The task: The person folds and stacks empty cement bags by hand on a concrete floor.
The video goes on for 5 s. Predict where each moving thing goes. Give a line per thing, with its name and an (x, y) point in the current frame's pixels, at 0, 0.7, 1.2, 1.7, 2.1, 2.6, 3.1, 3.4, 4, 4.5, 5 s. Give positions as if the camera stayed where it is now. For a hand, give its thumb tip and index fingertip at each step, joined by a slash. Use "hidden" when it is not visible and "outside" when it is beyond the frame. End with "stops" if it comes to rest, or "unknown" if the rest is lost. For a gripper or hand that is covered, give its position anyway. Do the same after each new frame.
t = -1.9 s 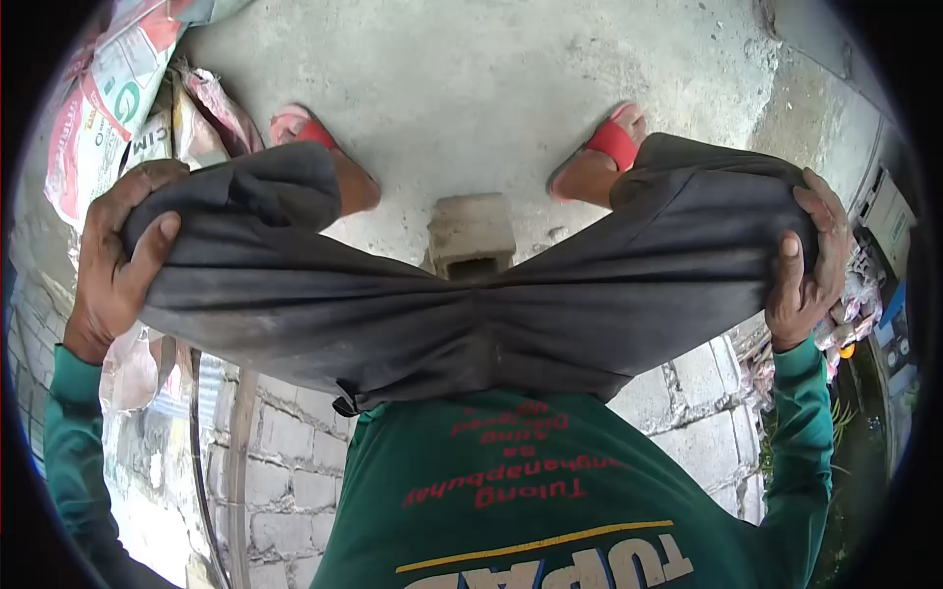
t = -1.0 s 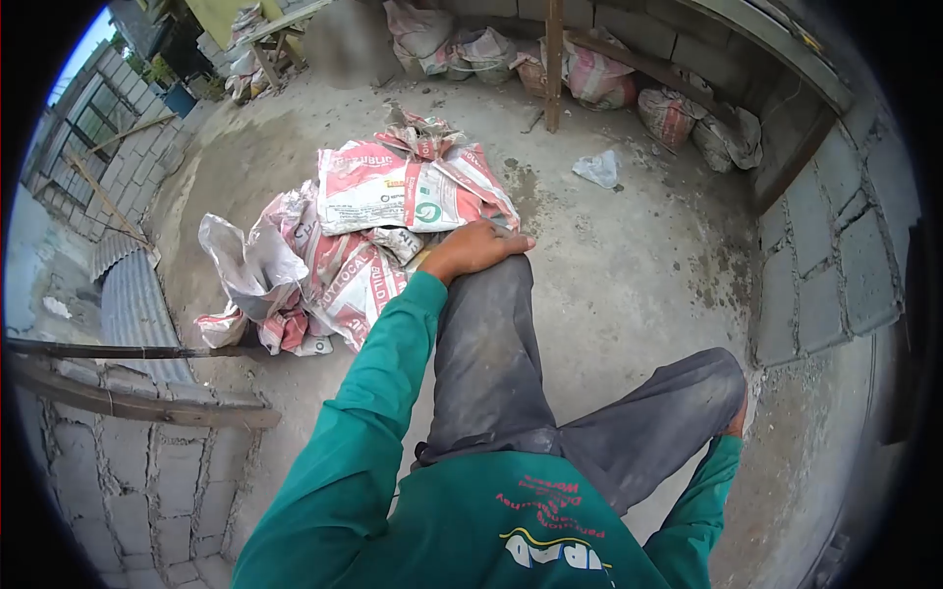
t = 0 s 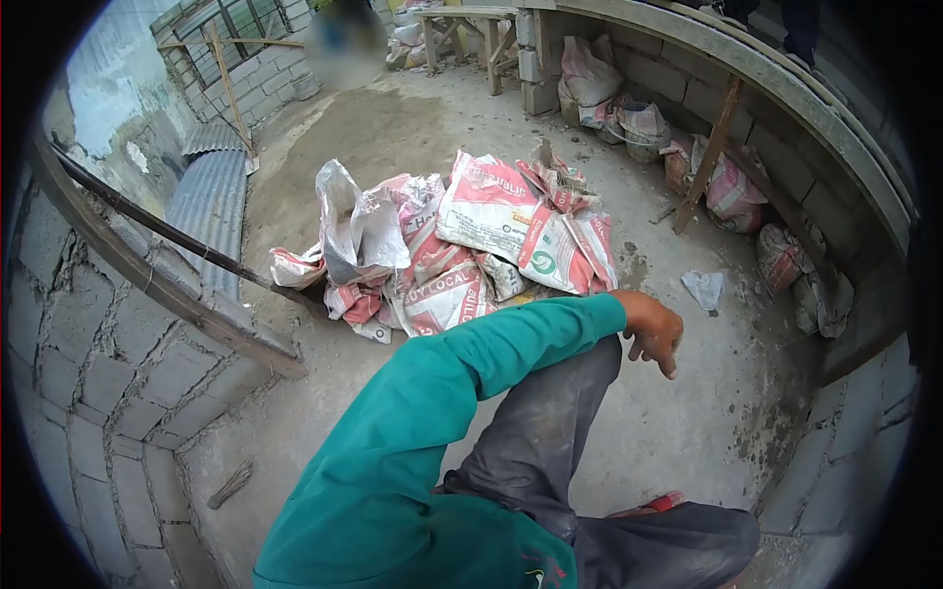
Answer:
dirty red and white Republic cement bag: (358, 228) (358, 228) (358, 228) (358, 228) (358, 228) (358, 225) (394, 163) (473, 165) (723, 305) (681, 376) (660, 376)
Republic 'Buy Local' cement bag: (442, 294) (442, 294) (442, 294) (442, 294) (442, 294) (442, 294) (442, 294) (442, 294) (442, 294) (449, 305) (454, 314)
left hand: (669, 380)/(651, 360) (658, 312)/(650, 294) (665, 334)/(658, 316) (714, 450)/(718, 433) (762, 470)/(774, 447) (378, 280)/(370, 259) (379, 136)/(371, 120) (504, 41)/(500, 32) (735, 139)/(727, 132) (668, 272)/(670, 236) (440, 356)/(408, 353)
right hand: (776, 533)/(755, 506) (719, 459)/(727, 447) (709, 421)/(716, 410) (722, 426)/(730, 415) (719, 413)/(724, 404) (726, 445)/(733, 436) (728, 432)/(735, 423) (686, 411)/(702, 380) (744, 360)/(755, 341) (674, 431)/(685, 439) (664, 445)/(680, 443)

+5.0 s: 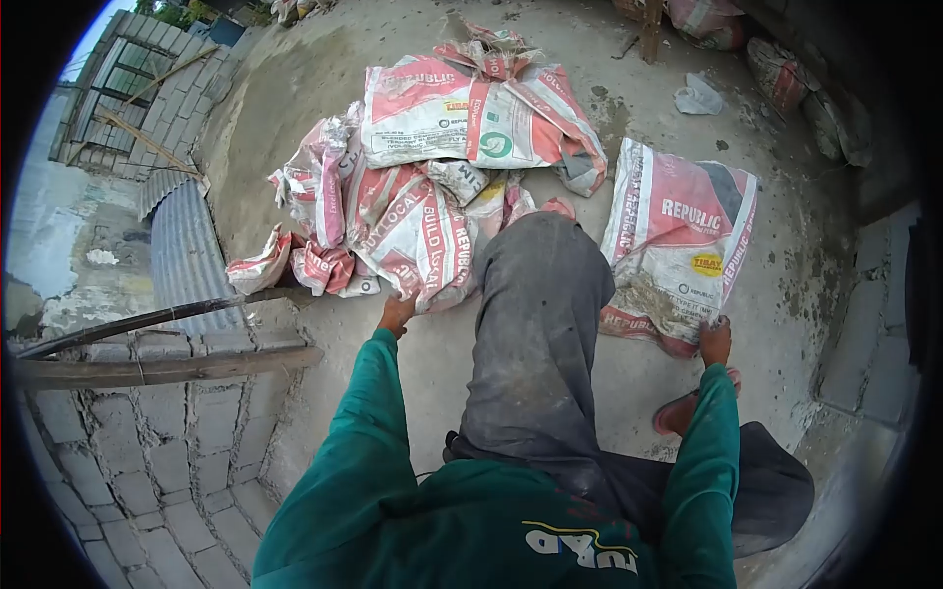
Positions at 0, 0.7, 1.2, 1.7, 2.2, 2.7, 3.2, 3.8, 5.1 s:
dirty red and white Republic cement bag: (678, 243) (650, 316) stops
Republic 'Buy Local' cement bag: (417, 243) (406, 175) (742, 119) (677, 257) (718, 205) (674, 264) (674, 260) (706, 246) (706, 246)
torn Holcim cement bag with green logo: (533, 125) (533, 125) (533, 125) (533, 125) (533, 125) (533, 125) (533, 125) (533, 125) (669, 137)
left hand: (422, 293)/(394, 299) (346, 134)/(339, 138) (772, 19)/(756, 15) (629, 304)/(599, 293) (645, 164)/(649, 157) (615, 311)/(611, 307) (611, 307)/(606, 309) (722, 51)/(684, 21) (705, 4)/(686, 11)
right hand: (704, 321)/(722, 315) (685, 266)/(691, 266) (808, 197)/(742, 158) (700, 313)/(697, 309) (815, 256)/(810, 216) (737, 313)/(735, 322) (712, 332)/(708, 340) (766, 316)/(774, 332) (810, 318)/(811, 296)

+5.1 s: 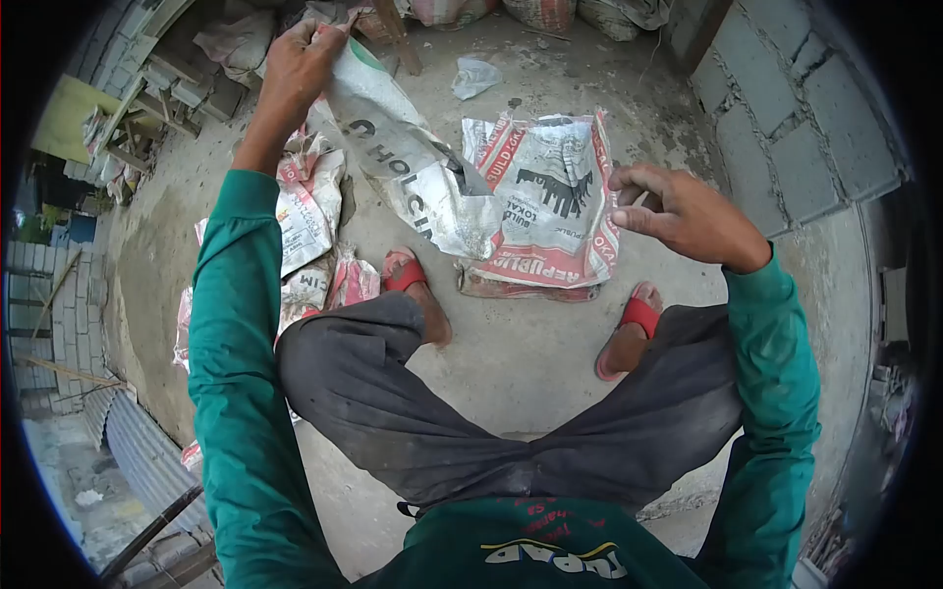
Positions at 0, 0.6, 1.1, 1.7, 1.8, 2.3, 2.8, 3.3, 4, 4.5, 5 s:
torn Holcim cement bag with green logo: (405, 155) (535, 196) (536, 198) (518, 218) stops
stained Holcim ECOPlanet cement bag: hidden hidden hidden (261, 351) (261, 351) (288, 333) (261, 313) (339, 200) (548, 204) (563, 151) (564, 175)
left hand: (343, 25)/(339, 43) (439, 249)/(438, 255) (464, 240)/(456, 246) (408, 125)/(384, 136) (351, 106)/(331, 121) (306, 353)/(281, 350) (218, 296)/(227, 303) (263, 132)/(283, 139) (499, 234)/(473, 246) (452, 159)/(451, 159) (461, 183)/(460, 181)
right hand: (618, 217)/(619, 191) (652, 227)/(654, 200) (671, 245)/(668, 228) (653, 238)/(647, 219) (651, 235)/(646, 218) (690, 232)/(690, 216) (639, 238)/(639, 219) (490, 234)/(499, 146) (609, 205)/(605, 207) (682, 138)/(663, 126) (665, 158)/(669, 171)

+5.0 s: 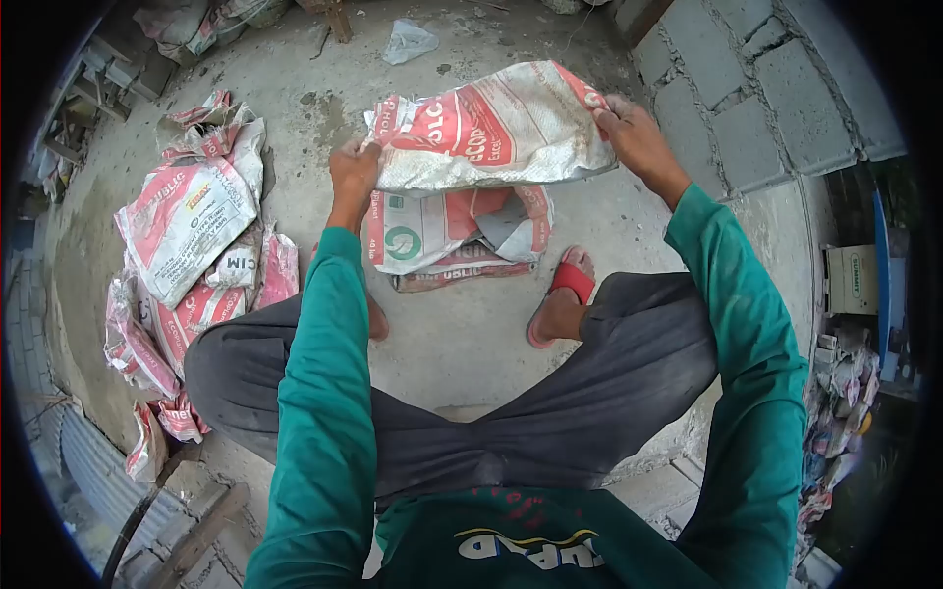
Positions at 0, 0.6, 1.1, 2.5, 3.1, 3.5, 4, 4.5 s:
stained Holcim ECOPlanet cement bag: (489, 133) (463, 185) stops
clean red and white Republic cement bag: (189, 221) (189, 221) (189, 221) (186, 209) (291, 33) (438, 154) (450, 170) (462, 175)
left hand: (378, 143)/(378, 142) (378, 240)/(370, 246) (355, 161)/(320, 165) (158, 269)/(162, 274) (158, 21)/(172, 17) (344, 235)/(343, 238) (348, 253)/(337, 236) (298, 173)/(287, 161)
right hand: (599, 112)/(603, 126) (572, 206)/(576, 208) (545, 209)/(546, 202) (599, 177)/(596, 162) (570, 150)/(570, 124) (606, 159)/(608, 139) (697, 164)/(666, 161) (660, 199)/(625, 197)

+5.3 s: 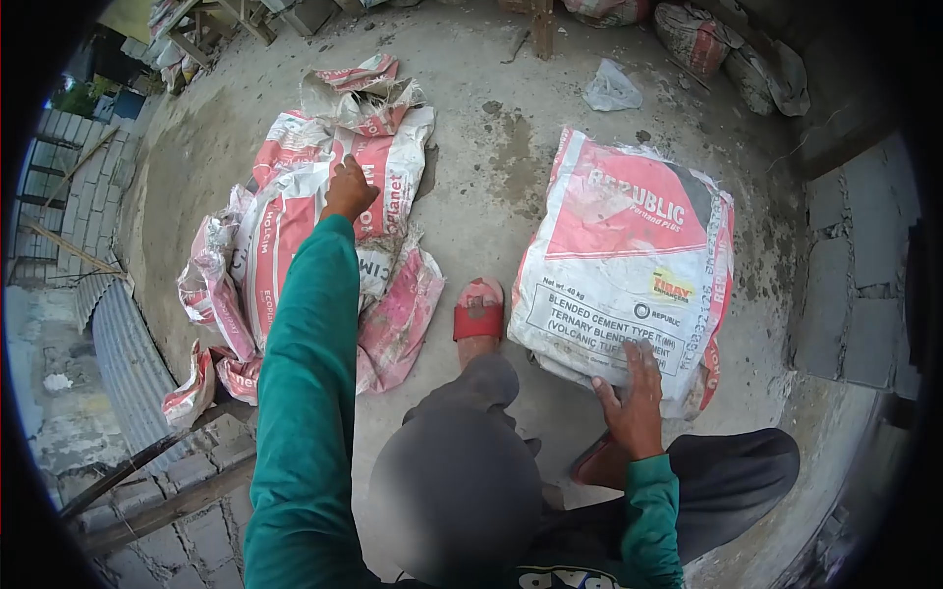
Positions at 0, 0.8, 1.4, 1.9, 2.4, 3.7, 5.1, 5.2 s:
crumpled Holcim ECOPlanet cement bag: (358, 96) (359, 98) (394, 37) (668, 336) (694, 346) (594, 370) stops
dusty Holcim cement bag with green logo: (386, 177) (386, 177) (386, 177) (386, 177) hidden (365, 197) (628, 240) (641, 257)
left hand: (376, 190)/(347, 161) (389, 138)/(384, 142) outside unknown
right hand: (596, 387)/(629, 349) (582, 369)/(604, 335) (577, 368)/(605, 337) (541, 396)/(649, 330) (765, 352)/(764, 314) (670, 387)/(680, 352) (724, 356)/(739, 327) (669, 362)/(707, 336)

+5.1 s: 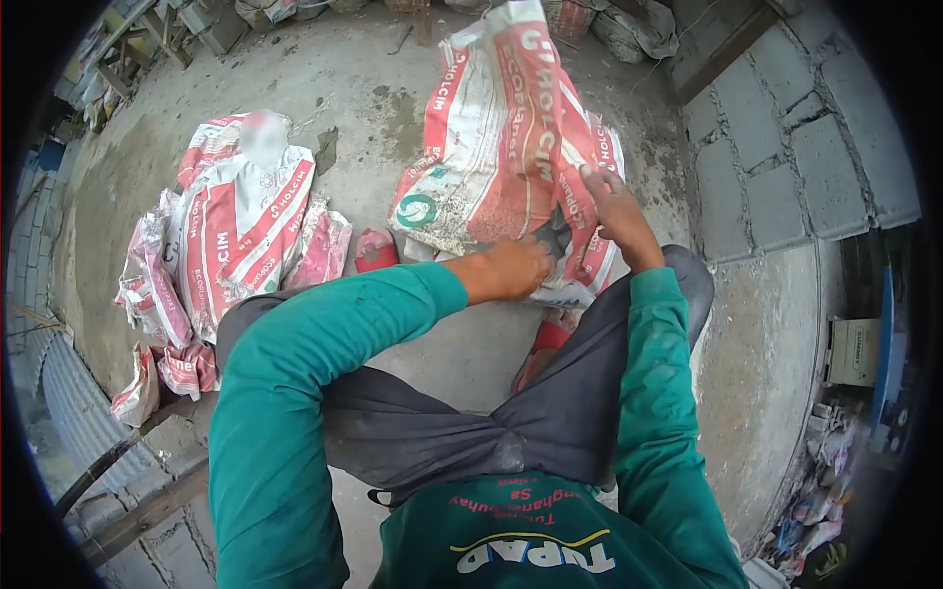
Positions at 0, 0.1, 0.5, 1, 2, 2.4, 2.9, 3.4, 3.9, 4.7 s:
dusty Holcim cement bag with green logo: (494, 147) (515, 168) (518, 173) (504, 172) (506, 176) (506, 176) (506, 176) hidden hidden hidden
red and white Holcim ECOPlanet cement bag: (239, 228) (239, 228) (239, 228) (239, 228) (231, 216) (244, 122) (374, 137) (535, 182) (510, 179) (490, 185)
left hand: (531, 284)/(542, 265) (522, 287)/(527, 260) (432, 209)/(407, 198) (421, 128)/(405, 137) (237, 211)/(237, 207) (183, 120)/(188, 98) unknown
right hand: (579, 177)/(599, 174) (550, 226)/(584, 206) (586, 222)/(591, 199) (562, 226)/(573, 206) (626, 219)/(628, 212) (495, 227)/(502, 147) (537, 159)/(539, 151) (616, 244)/(649, 232) (547, 258)/(576, 232) (642, 227)/(644, 218)

